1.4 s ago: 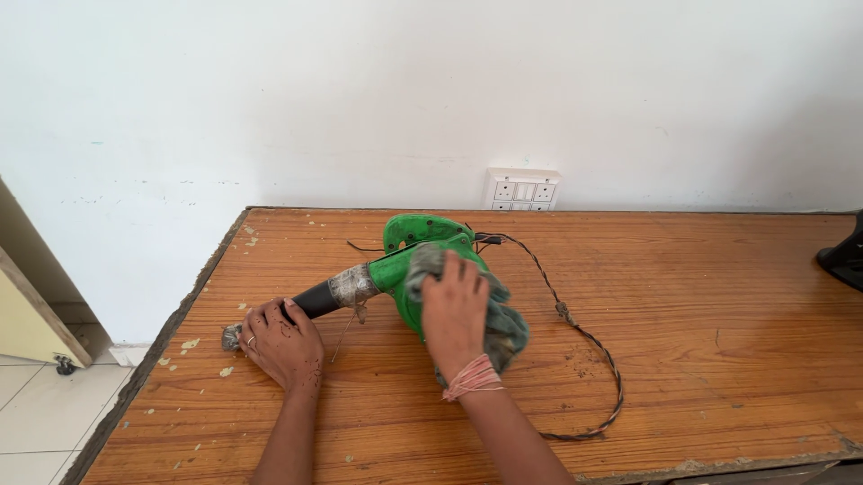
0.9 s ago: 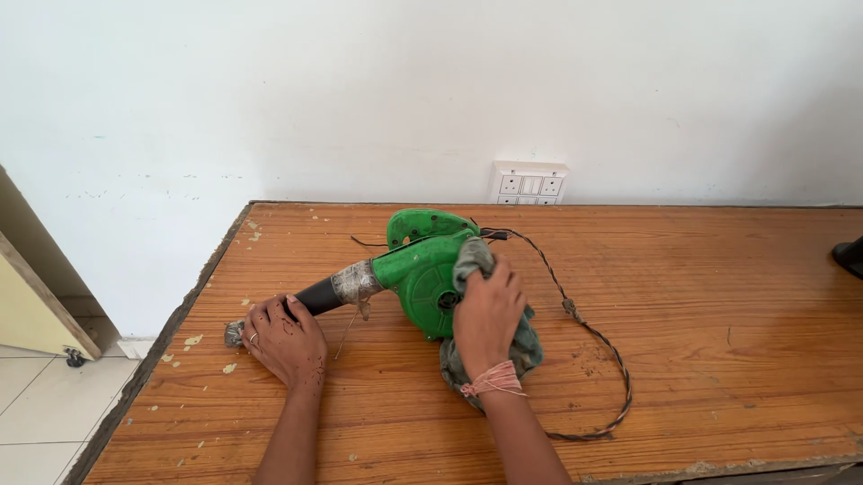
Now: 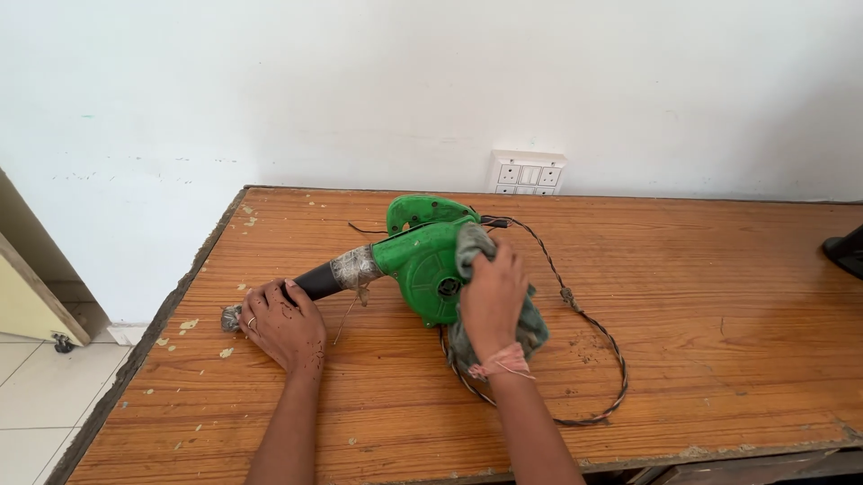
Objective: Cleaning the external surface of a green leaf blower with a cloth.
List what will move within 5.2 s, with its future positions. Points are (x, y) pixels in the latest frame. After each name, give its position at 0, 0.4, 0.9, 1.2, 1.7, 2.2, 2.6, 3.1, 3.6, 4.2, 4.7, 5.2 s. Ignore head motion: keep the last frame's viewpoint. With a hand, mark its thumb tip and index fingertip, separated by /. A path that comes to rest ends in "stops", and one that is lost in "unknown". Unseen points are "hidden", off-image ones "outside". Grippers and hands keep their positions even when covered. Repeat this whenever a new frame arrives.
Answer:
grey-green cloth: (496, 304) (490, 338) (478, 289) (498, 318) (473, 288) (507, 303) (474, 294) (507, 283) (504, 291) (476, 295) (505, 291) (518, 335)
right hand: (478, 282)/(475, 263) (492, 313)/(504, 290) (433, 279)/(433, 279) (495, 290)/(500, 274) (420, 279)/(423, 281) (497, 277)/(495, 263) (426, 285)/(425, 276) (474, 270)/(467, 250) (462, 283)/(457, 271) (425, 297)/(425, 301) (474, 278)/(468, 257) (513, 296)/(518, 283)

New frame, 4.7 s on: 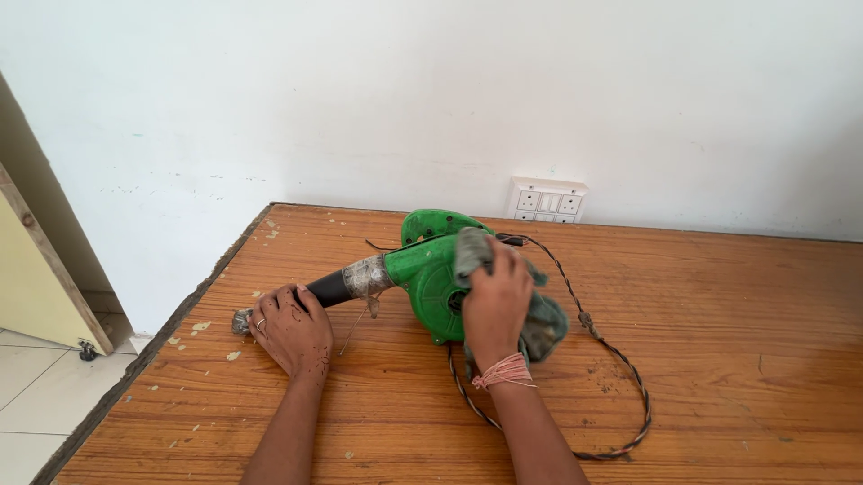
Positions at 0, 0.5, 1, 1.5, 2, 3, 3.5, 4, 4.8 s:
grey-green cloth: (512, 296) (526, 344) (521, 320) (510, 290) (503, 289) (522, 352) (510, 337) (461, 286) (463, 283)
right hand: (481, 282)/(476, 261) (521, 303)/(527, 290) (499, 294)/(509, 267) (464, 271)/(465, 263) (456, 267)/(456, 256) (519, 325)/(524, 303) (499, 307)/(509, 279) (409, 286)/(410, 284) (410, 285)/(411, 279)

